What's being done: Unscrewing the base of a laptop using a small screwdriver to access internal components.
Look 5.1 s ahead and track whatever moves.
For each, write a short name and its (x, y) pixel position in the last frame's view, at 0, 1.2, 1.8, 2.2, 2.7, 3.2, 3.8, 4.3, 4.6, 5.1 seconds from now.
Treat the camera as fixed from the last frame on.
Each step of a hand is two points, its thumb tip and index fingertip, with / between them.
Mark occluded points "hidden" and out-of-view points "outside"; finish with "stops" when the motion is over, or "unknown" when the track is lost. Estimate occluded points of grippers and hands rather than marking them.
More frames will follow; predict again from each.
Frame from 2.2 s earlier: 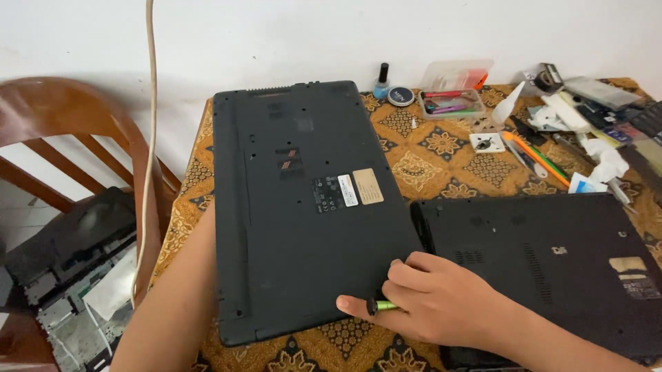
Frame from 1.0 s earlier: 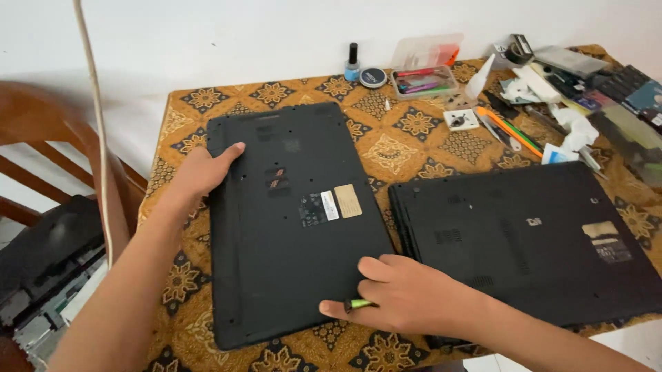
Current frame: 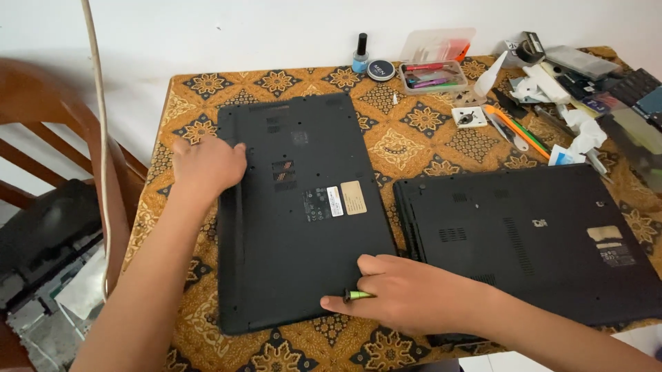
black laptop with white and tan stickers: (300, 209) (282, 187) stops
small green screwdriver: (359, 295) hidden (360, 185) (355, 195) (375, 171) (362, 222) (348, 243) (368, 193) (343, 175) (342, 175)
small clear plastic screw box: hidden hidden (339, 225) (332, 236) (330, 235) (330, 240) (324, 241) (317, 240) stops
left hand: (242, 143)/(213, 156) (245, 168)/(221, 143) (229, 162)/(234, 152) (199, 147)/(219, 158) (268, 213)/(270, 184) (322, 262)/(320, 214) (317, 268)/(322, 218) (315, 253)/(319, 209) (302, 204)/(304, 194) (294, 197)/(301, 196)
right hand: (362, 309)/(322, 303) (457, 93)/(477, 108) (345, 248)/(337, 205) (341, 263)/(325, 210) (361, 222)/(343, 193) (349, 235)/(341, 222) (336, 251)/(327, 244) (335, 205)/(331, 205) (313, 190)/(309, 195) (317, 188)/(308, 191)

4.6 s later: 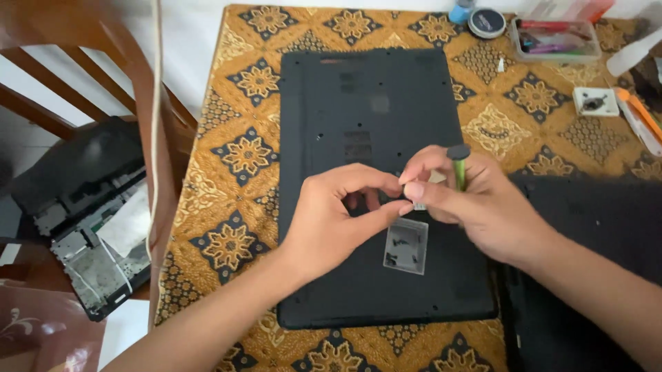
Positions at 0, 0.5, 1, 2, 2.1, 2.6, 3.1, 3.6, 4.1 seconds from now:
small green screwdriver: (459, 174) (460, 175) (496, 213) (501, 209) (501, 209) (491, 208) (473, 201) (515, 185) (503, 193)
tiny black screw: hidden (405, 185) (407, 195) (412, 214) (411, 214) (405, 209) (411, 210) (411, 201) (409, 203)
left hand: (403, 206)/(406, 192) (399, 197)/(405, 196) (402, 220)/(410, 212) (400, 216)/(408, 212) (400, 215)/(407, 211) (397, 212)/(406, 210) (401, 212)/(406, 212) (396, 201)/(407, 196) (399, 207)/(404, 205)
right hand: (413, 186)/(405, 190) (419, 185)/(407, 186) (430, 209)/(414, 203) (522, 196)/(474, 199) (516, 197)/(474, 199) (493, 197)/(468, 196) (454, 197)/(435, 209) (512, 171)/(475, 194) (497, 182)/(471, 189)

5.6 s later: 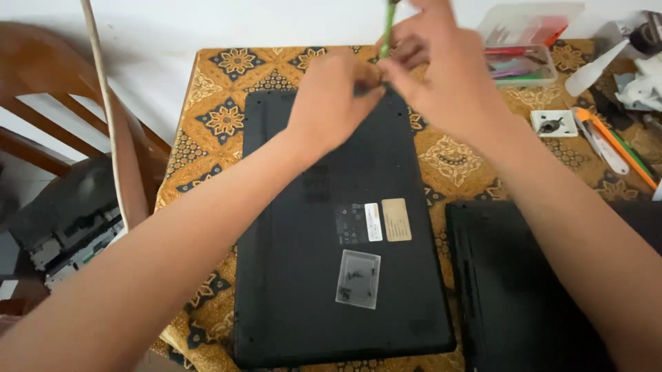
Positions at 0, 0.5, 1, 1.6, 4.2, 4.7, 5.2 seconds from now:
small green screwdriver: (388, 31) (419, 35) (420, 38) (419, 40) (409, 59) (411, 33) (421, 34)
left hand: (385, 88)/(370, 104) (404, 77)/(399, 92) (396, 77)/(390, 92) (355, 103)/(373, 89) (223, 293)/(230, 264) (357, 102)/(355, 83) (376, 99)/(381, 79)
right hand: (383, 63)/(392, 33) (410, 51)/(427, 5) (407, 55)/(428, 8) (410, 58)/(426, 13) (410, 72)/(421, 27) (406, 53)/(410, 10) (411, 53)/(429, 3)

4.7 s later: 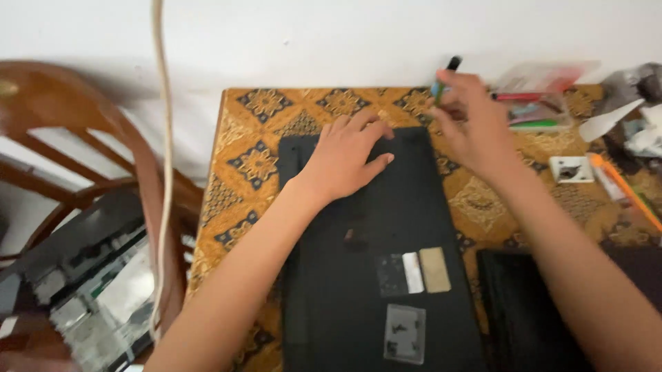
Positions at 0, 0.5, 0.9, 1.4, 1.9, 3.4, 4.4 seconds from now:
small green screwdriver: (440, 95) (449, 96) (446, 99) (447, 104) (444, 107) (501, 216) (498, 280)
left hand: (387, 158)/(384, 139) (405, 156)/(408, 134) (404, 156)/(407, 132) (402, 156)/(407, 136) (402, 157)/(406, 136) (411, 291)/(404, 288) (406, 324)/(404, 329)
right hand: (434, 112)/(441, 75) (438, 111)/(458, 70) (435, 114)/(455, 73) (434, 118)/(455, 78) (430, 119)/(448, 81) (477, 222)/(535, 187) (481, 299)/(531, 254)

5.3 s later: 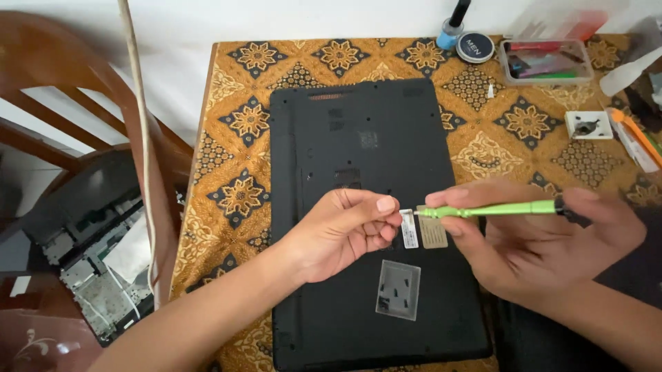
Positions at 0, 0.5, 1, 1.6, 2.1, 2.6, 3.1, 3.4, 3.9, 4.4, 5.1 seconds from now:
small green screwdriver: (486, 210) (469, 214) (459, 229) (487, 98) (442, 85) (456, 81) (453, 82) (456, 85) (452, 92) (463, 84) (457, 79)
tiny black screw: (399, 212) (398, 209) (399, 211) (444, 135) hidden hidden hidden hidden hidden hidden hidden
left hand: (391, 204)/(397, 214) (387, 195)/(394, 210) (389, 197)/(395, 212) (441, 143)/(443, 140) (435, 112)/(425, 117) (434, 115)/(435, 115) (399, 131)/(403, 114) (398, 132)/(402, 116) (399, 267)/(392, 287) (399, 260)/(394, 280) (401, 165)/(405, 171)
right hand: (486, 216)/(517, 199) (524, 208)/(445, 203) (445, 229)/(478, 223) (461, 114)/(512, 44) (440, 104)/(442, 58) (445, 100)/(464, 46) (439, 104)/(458, 49) (442, 104)/(460, 50) (440, 104)/(457, 61) (447, 102)/(471, 50) (441, 96)/(464, 50)

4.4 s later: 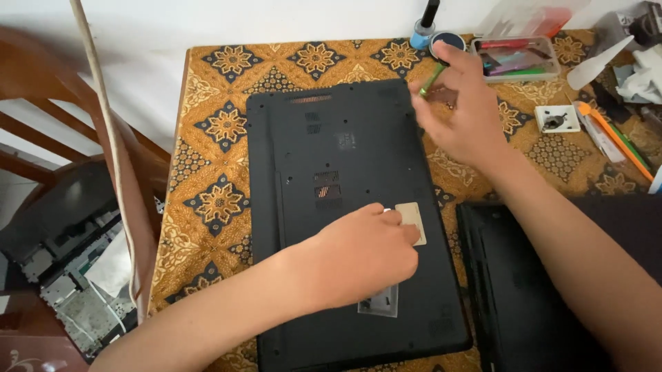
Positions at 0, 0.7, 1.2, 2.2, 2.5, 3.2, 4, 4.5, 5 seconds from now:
small green screwdriver: (430, 81) (424, 76) (459, 110) (455, 140) (461, 136) (482, 125) (477, 170) (452, 190) (453, 190)
tiny black screw: hidden hidden hidden hidden hidden (426, 154) (445, 194) hidden hidden
left hand: (378, 257)/(373, 276) (376, 163)/(380, 168) (394, 147)/(398, 147) (409, 167)/(419, 142) (411, 167)/(419, 142) (420, 161)/(404, 142) (441, 200)/(438, 171) (433, 205)/(441, 184) (392, 184)/(397, 179)
right hand: (417, 99)/(435, 47) (411, 93)/(428, 47) (439, 122)/(491, 63) (437, 154)/(469, 111) (441, 153)/(475, 108) (453, 132)/(522, 85) (464, 182)/(479, 151) (452, 207)/(463, 172) (454, 209)/(463, 165)

